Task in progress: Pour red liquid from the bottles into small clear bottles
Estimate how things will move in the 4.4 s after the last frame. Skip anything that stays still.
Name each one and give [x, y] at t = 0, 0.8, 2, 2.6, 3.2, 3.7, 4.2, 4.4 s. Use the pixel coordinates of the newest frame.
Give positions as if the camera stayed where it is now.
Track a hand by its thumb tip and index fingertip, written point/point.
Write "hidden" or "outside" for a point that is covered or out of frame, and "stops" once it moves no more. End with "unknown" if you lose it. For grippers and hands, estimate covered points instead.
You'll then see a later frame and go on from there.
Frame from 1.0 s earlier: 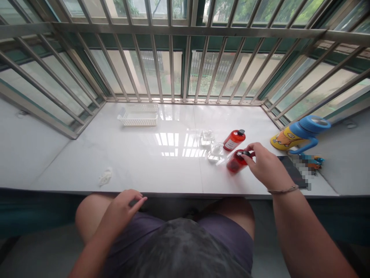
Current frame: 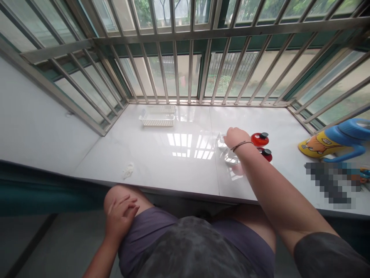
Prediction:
red bottle with white label: [258, 140] [258, 140] [254, 138] [219, 164] [238, 163] [234, 151] [229, 145] [231, 145]
small clear square bottle: [223, 141] [197, 154] [181, 166] stops
small clear square bottle: [230, 158] [230, 158] [230, 158] [231, 154] [233, 151] [229, 143] [228, 137] [229, 136]
black bottle cap: [264, 135] [264, 135] [266, 129] [226, 159] [248, 157] [243, 144] [238, 137] [237, 137]
right hand: [226, 137]/[229, 137] [197, 153]/[201, 150] [255, 127]/[261, 130] [224, 160]/[223, 147] [245, 158]/[247, 152] [241, 145]/[241, 142] [234, 139]/[238, 130] [251, 143]/[256, 134]

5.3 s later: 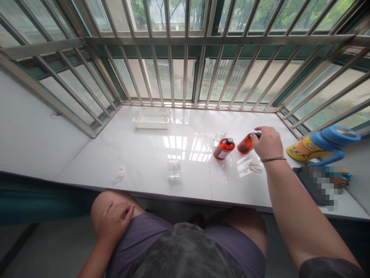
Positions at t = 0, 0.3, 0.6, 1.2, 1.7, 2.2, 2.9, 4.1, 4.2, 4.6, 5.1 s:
red bottle with white label: [223, 149] [221, 152] [215, 165] [207, 187] [207, 187] [207, 188] [203, 187] [204, 185] [204, 188] [205, 185] [204, 188]
black bottle cap: [230, 141] [229, 144] [221, 158] [207, 186] [206, 187] [205, 189] [204, 188] [213, 186] stops
left hand: [133, 207]/[131, 209] [133, 208]/[131, 209] [145, 208]/[144, 209] [213, 198]/[207, 167] [217, 199]/[206, 169] [213, 195]/[208, 172] [211, 190]/[208, 172] [209, 188]/[206, 173] [209, 187]/[208, 174] [212, 187]/[209, 176] [209, 187]/[210, 176]
right hand: [253, 134]/[253, 130] [225, 147]/[225, 138] [217, 162]/[218, 150] [204, 188]/[214, 179] [207, 193]/[214, 177] [211, 192]/[209, 182] [208, 191]/[201, 187] [212, 188]/[210, 185] [214, 188]/[207, 186] [212, 189]/[207, 181] [214, 186]/[209, 188]

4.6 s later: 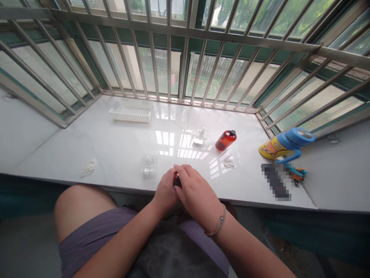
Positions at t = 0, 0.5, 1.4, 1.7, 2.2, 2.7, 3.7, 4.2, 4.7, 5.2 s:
black bottle cap: [177, 181] [177, 182] [178, 182] [206, 165] [241, 175] stops
crumpled white tissue: [230, 164] [230, 164] [230, 164] [230, 164] [230, 164] [229, 164] [215, 155] [194, 151] [187, 146] [179, 151]
right hand: [178, 183]/[173, 176] [181, 181]/[176, 183] [186, 184]/[177, 186] [205, 169]/[202, 164] [238, 175]/[239, 176] [231, 164]/[229, 162] [217, 156]/[213, 156] [197, 155]/[192, 151] [190, 153]/[186, 147] [185, 158]/[179, 153]

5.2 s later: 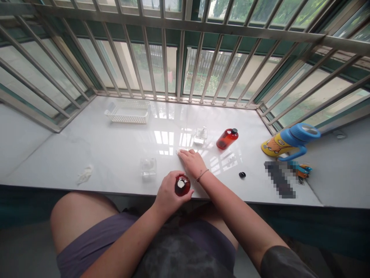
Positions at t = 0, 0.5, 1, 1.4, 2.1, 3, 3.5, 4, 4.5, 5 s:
red bottle with white label: [182, 185] [182, 184] [182, 185] [182, 185] [181, 185] [181, 185] [199, 174] [216, 167] stops
crumpled white tissue: [179, 152] [199, 149] [213, 164] [192, 165] [204, 155] [239, 156] stops
small white cap liner: [181, 184] [181, 183] [180, 184] [180, 183] [179, 183] [180, 183] [201, 170] [222, 161] [223, 161] [206, 182]
left hand: [190, 190]/[184, 174] [189, 189]/[184, 174] [190, 188]/[184, 174] [189, 188]/[184, 173] [189, 187]/[184, 174] [190, 189]/[183, 174] [184, 190]/[177, 168] [151, 170]/[137, 156] [153, 172]/[141, 159] [169, 184]/[169, 174]
right hand: [185, 159]/[179, 154] [202, 157]/[197, 151] [216, 170]/[211, 164] [195, 175]/[190, 166] [207, 162]/[202, 156] [213, 177]/[207, 170] [193, 181]/[201, 166] [210, 173]/[223, 158] [222, 166]/[223, 161] [208, 183]/[207, 183]

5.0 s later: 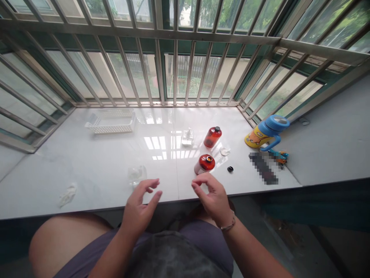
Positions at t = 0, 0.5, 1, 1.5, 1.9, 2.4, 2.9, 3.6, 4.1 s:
black bottle cap: [230, 169] [230, 169] [231, 170] [193, 193] [186, 201] [184, 200] [187, 198] [233, 168] [230, 169]
small white cap liner: [193, 183] [180, 197] [177, 195] [178, 199] [181, 201] [181, 199] [186, 199] [233, 168] hidden
left hand: [158, 191]/[157, 181] [180, 197]/[179, 202] [178, 196]/[179, 198] [178, 201]/[179, 201] [177, 207]/[183, 202] [183, 210]/[185, 201] [179, 210]/[182, 201] [158, 204]/[158, 207] [142, 181]/[123, 168]
right hand: [196, 184]/[195, 183] [198, 187]/[196, 185] [229, 171]/[233, 168] [194, 198]/[193, 190] [186, 205]/[183, 199] [186, 206]/[183, 198] [187, 203]/[187, 195] [232, 170]/[234, 167] [226, 174]/[227, 170]

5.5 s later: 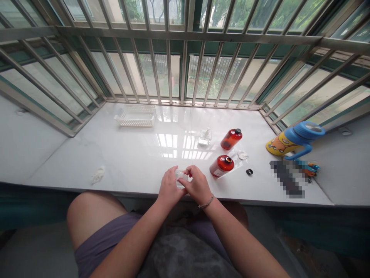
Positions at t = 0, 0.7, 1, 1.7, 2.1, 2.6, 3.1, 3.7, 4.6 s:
right hand: [182, 178]/[186, 176] [181, 179]/[183, 175] [177, 179]/[180, 172] [173, 176]/[182, 174] [183, 177]/[181, 177] [185, 169]/[189, 171] [180, 181]/[183, 181] [181, 182]/[183, 183] [176, 180]/[176, 173]

